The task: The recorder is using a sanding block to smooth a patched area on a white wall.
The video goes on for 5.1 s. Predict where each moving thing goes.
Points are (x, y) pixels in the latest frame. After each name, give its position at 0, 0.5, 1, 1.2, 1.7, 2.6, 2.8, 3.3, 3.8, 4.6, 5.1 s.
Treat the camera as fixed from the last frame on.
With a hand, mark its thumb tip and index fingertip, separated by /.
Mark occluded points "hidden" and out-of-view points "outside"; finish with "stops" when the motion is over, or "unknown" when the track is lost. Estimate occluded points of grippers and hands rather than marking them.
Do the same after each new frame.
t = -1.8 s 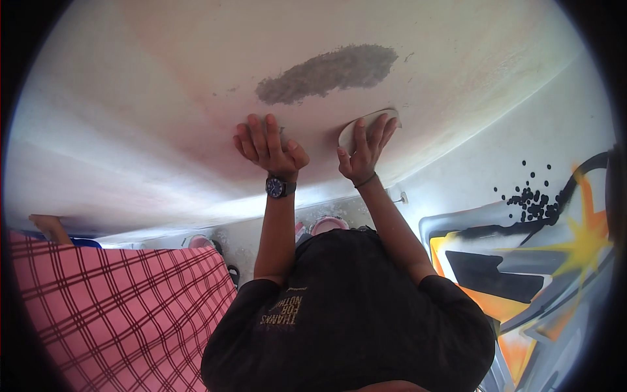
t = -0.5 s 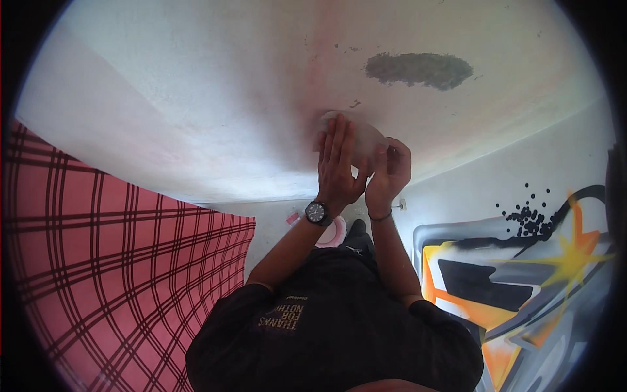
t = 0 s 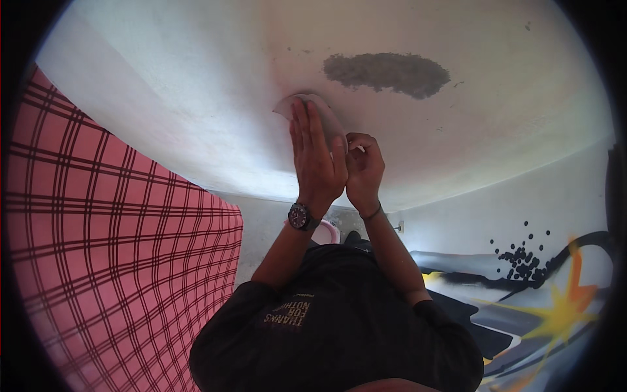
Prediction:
grey sandpaper sheet: (312, 122) (300, 103) (296, 95) (283, 68) (285, 89) (296, 81) (301, 82) (310, 72) (321, 85) (337, 104) (330, 77)
left hand: (341, 140)/(310, 104) (337, 111)/(297, 84) (333, 104)/(303, 74) (331, 84)/(294, 50) (324, 99)/(295, 68) (342, 96)/(318, 59) (341, 97)/(317, 64) (352, 92)/(337, 60) unknown
right hand: (346, 153)/(352, 144) (372, 143)/(378, 136) (407, 137)/(413, 127) (430, 124)/(457, 114) (424, 121)/(459, 112) (342, 119)/(344, 108) (354, 119)/(355, 108) (447, 138)/(459, 133) (465, 149)/(471, 149) (462, 146)/(488, 138) unknown

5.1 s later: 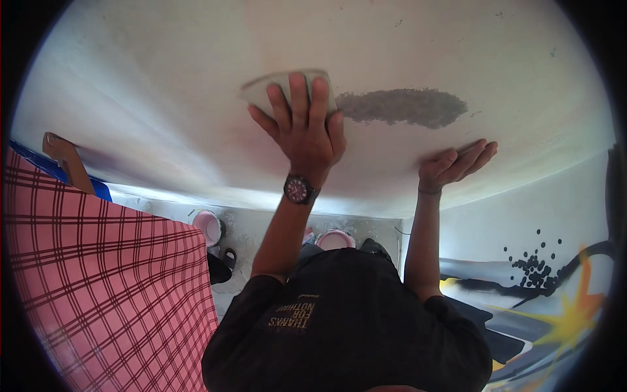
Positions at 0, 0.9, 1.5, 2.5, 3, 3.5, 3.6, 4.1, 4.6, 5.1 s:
grey sandpaper sheet: (292, 98) (290, 114) (279, 109) outside (507, 13) (538, 48) (534, 50) (504, 71) (470, 107) (431, 128)
left hand: (338, 114)/(321, 83) (327, 122)/(314, 95) (317, 119)/(308, 91) outside (516, 57)/(558, 57) (529, 84)/(558, 67) (525, 90)/(552, 68) (501, 113)/(525, 87) (469, 132)/(495, 111) (421, 143)/(444, 126)

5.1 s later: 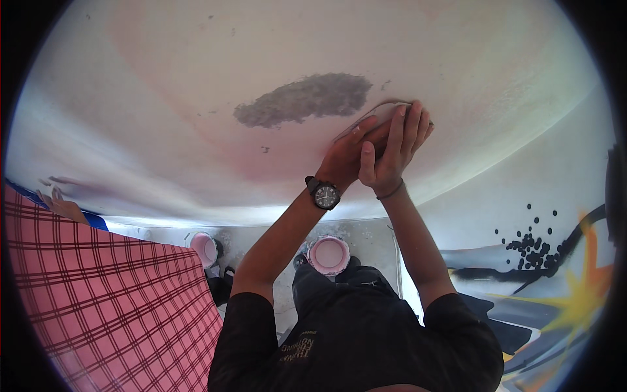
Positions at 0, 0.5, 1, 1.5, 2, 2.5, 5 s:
grey sandpaper sheet: (385, 122) (336, 134) (273, 138) (234, 124) (202, 71) outside (374, 124)
left hand: (381, 138)/(401, 117) (334, 145)/(346, 125) (257, 140)/(276, 129) (214, 128)/(231, 105) (246, 95)/(222, 59) (327, 30)/outside (354, 139)/(379, 116)
right hand: (368, 144)/(401, 106) (314, 156)/(344, 120) (249, 166)/(263, 128) (207, 156)/(209, 113) (168, 112)/(157, 58) (233, 35)/outside (359, 145)/(393, 107)

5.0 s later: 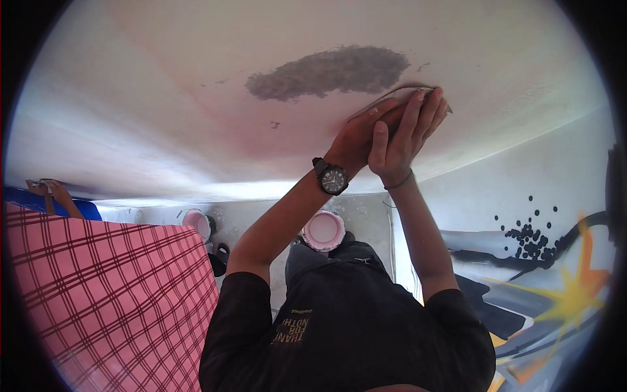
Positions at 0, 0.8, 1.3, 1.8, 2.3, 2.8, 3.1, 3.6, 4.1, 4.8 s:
grey sandpaper sheet: (402, 106) (310, 112) (279, 109) (224, 51) outside outside (500, 1) (495, 45) (470, 79) (432, 115)
left hand: (378, 118)/(405, 98) (290, 115)/(319, 99) (254, 107)/(275, 85) (266, 64)/(250, 33) (304, 9)/outside (452, 6)/outside (508, 47)/(515, 1) (506, 71)/(536, 42) (455, 93)/(477, 73) (412, 120)/(436, 108)
right hand: (386, 126)/(424, 92) (286, 136)/(300, 101) (256, 129)/(260, 92) (192, 86)/(175, 28) (193, 9)/outside unknown

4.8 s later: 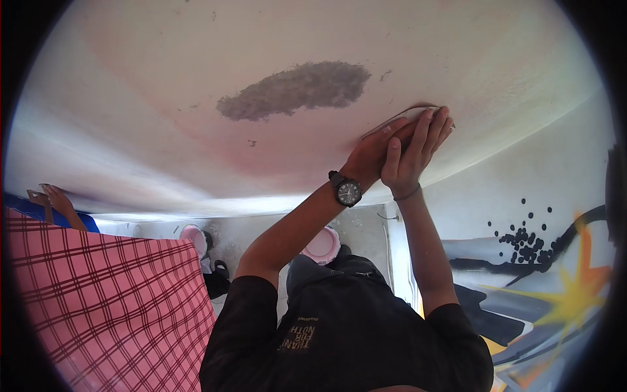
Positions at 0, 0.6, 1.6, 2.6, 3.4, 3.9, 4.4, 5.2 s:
grey sandpaper sheet: (409, 122) (359, 137) (283, 133) outside (462, 10) (478, 20) (485, 37) (446, 85)
left hand: (391, 129)/(414, 116) (335, 149)/(364, 133) (258, 133)/(281, 115) (356, 27)/outside (480, 70)/(499, 30) (489, 73)/(523, 36) (492, 85)/(517, 53) (448, 108)/(474, 86)
right hand: (396, 140)/(429, 109) (344, 156)/(376, 124) (263, 153)/(267, 119) unknown

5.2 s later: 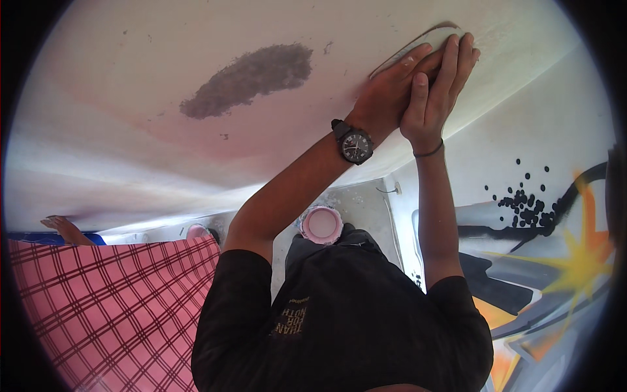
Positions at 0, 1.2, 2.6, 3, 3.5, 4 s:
grey sandpaper sheet: (419, 56) (302, 119) (156, 88) (125, 25) outside outside
left hand: (426, 78)/(449, 54) (306, 129)/(316, 107) (165, 100)/(178, 67) (192, 29)/outside outside (423, 12)/outside
right hand: (426, 75)/(454, 39) (287, 139)/(312, 102) (140, 125)/(124, 79) (123, 63)/(89, 8) unknown

